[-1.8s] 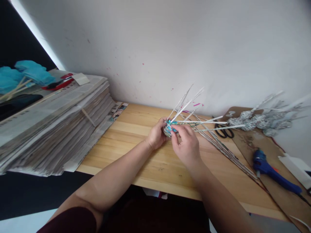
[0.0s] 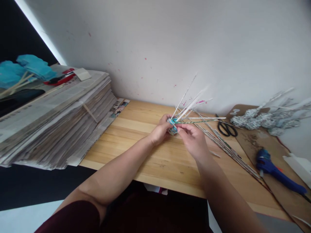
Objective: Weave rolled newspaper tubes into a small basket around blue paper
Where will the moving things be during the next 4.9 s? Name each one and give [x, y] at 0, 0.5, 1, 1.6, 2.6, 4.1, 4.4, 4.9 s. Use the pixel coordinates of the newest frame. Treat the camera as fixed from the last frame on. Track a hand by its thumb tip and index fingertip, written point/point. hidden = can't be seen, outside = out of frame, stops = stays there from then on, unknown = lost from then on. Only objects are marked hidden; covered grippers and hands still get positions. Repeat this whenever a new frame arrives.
left hand: [173, 127]/[174, 118] [174, 127]/[173, 119] [171, 127]/[172, 119] [171, 127]/[172, 118] [169, 124]/[170, 118] [170, 111]/[175, 120] stops

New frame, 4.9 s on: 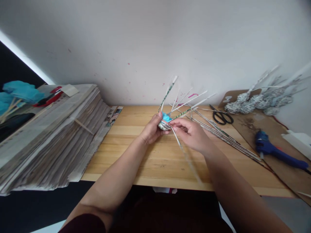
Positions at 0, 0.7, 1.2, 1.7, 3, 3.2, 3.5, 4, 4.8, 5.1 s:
left hand: [163, 111]/[166, 118] [172, 121]/[168, 118] [177, 129]/[169, 120] [166, 117]/[167, 120] [156, 114]/[167, 113] [155, 115]/[167, 115] [155, 117]/[168, 118] [155, 121]/[168, 120] [158, 129]/[172, 116] [163, 126]/[170, 116]
right hand: [174, 127]/[169, 124] [172, 125]/[174, 127] [172, 123]/[175, 127] [174, 126]/[173, 124] [174, 122]/[172, 124] [174, 123]/[173, 125] [176, 122]/[174, 124] [176, 122]/[175, 124] [177, 122]/[174, 125] [177, 121]/[175, 120]

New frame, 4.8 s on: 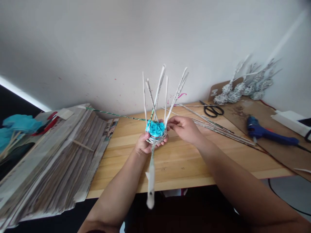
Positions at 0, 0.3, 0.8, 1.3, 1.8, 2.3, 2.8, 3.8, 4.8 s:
woven newspaper basket with blue paper filling: [156, 132] [157, 129] [151, 123] [151, 125] [152, 123] [155, 124] [159, 128] stops
left hand: [149, 134]/[163, 119] [154, 130]/[161, 120] [162, 124]/[152, 117] unknown
right hand: [168, 124]/[166, 127] [169, 122]/[167, 122] [160, 136]/[165, 139] [165, 130]/[157, 131] [164, 127]/[159, 131] [165, 125]/[166, 129] [164, 124]/[165, 122] [167, 129]/[162, 108] [165, 129]/[162, 129]

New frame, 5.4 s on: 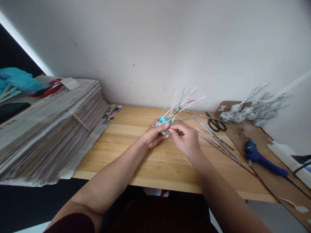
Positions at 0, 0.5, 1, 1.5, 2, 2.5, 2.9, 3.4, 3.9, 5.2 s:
left hand: [170, 123]/[166, 123] [164, 119]/[165, 121] [162, 119]/[166, 120] [166, 124]/[167, 120] [169, 128]/[166, 120] [170, 130]/[168, 122] [165, 123]/[167, 121] [162, 121]/[165, 119] [161, 123]/[167, 120] [166, 116]/[169, 120]
right hand: [171, 129]/[167, 129] [177, 124]/[172, 125] [177, 126]/[171, 126] [175, 121]/[175, 129] [177, 124]/[174, 125] [176, 125]/[177, 123] [174, 125]/[173, 127] [172, 129]/[173, 136] [173, 125]/[174, 128] [171, 126]/[171, 126]

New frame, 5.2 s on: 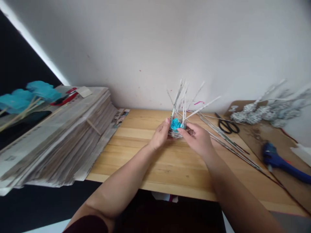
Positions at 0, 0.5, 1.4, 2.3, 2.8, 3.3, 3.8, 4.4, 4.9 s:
left hand: [173, 119]/[177, 122] [182, 129]/[176, 123] [176, 122]/[175, 123] [181, 130]/[173, 121] [184, 132]/[176, 122] [181, 129]/[175, 124] [180, 127]/[177, 124] [182, 129]/[178, 126] [184, 133]/[178, 125]
right hand: [179, 129]/[179, 128] [177, 134]/[179, 123] [181, 130]/[181, 125] [188, 126]/[186, 123] [182, 129]/[180, 126] [182, 128]/[184, 130] [185, 127]/[181, 128] [185, 125]/[187, 124] [183, 126]/[186, 126]

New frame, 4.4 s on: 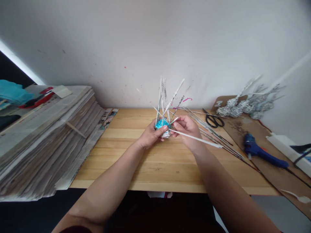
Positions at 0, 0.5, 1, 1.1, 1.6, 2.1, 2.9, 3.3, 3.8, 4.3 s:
left hand: [169, 126]/[167, 123] [172, 130]/[167, 123] [170, 128]/[167, 122] [169, 127]/[166, 121] [168, 123]/[164, 121] [168, 123]/[162, 121] [161, 118]/[164, 121] [171, 129]/[165, 121] [172, 131]/[164, 120] [174, 133]/[165, 121]
right hand: [172, 122]/[174, 121] [170, 123]/[174, 122] [171, 121]/[177, 125] [172, 121]/[177, 125] [169, 128]/[168, 128] [168, 128]/[164, 130] [168, 127]/[170, 129] [170, 126]/[171, 128] [170, 127]/[171, 127] [172, 126]/[173, 126]

